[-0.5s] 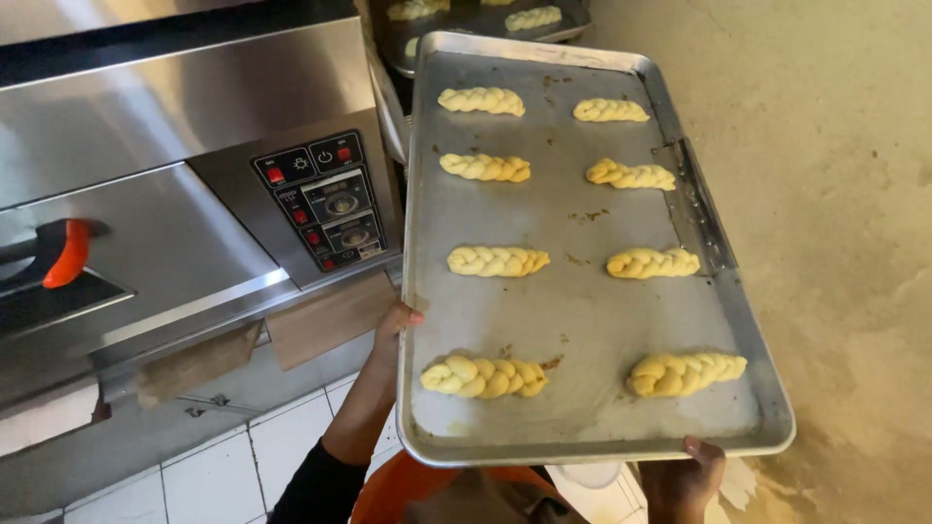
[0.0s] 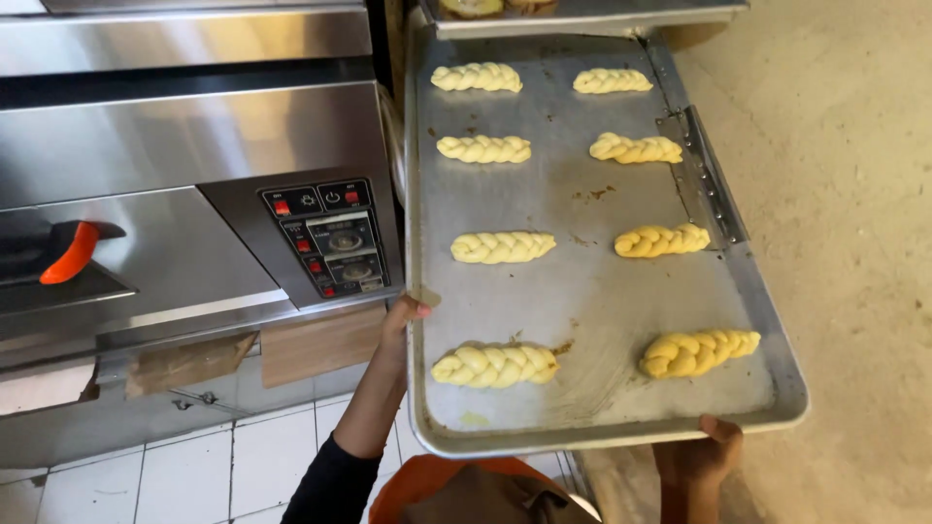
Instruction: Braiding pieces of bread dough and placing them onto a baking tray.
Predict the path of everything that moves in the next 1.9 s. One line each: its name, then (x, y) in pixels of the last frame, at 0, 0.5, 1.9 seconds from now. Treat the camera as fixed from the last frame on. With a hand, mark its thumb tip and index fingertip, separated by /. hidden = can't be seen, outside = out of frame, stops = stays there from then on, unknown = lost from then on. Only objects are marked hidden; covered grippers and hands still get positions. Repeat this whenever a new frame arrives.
metal baking tray with braided dough: (580, 221) (529, 175) outside
left hand: (424, 307)/(448, 288) (393, 256)/(425, 242) (375, 340)/(382, 335)
right hand: (702, 419)/(706, 354) (668, 289)/(650, 250) (652, 89)/(628, 64)

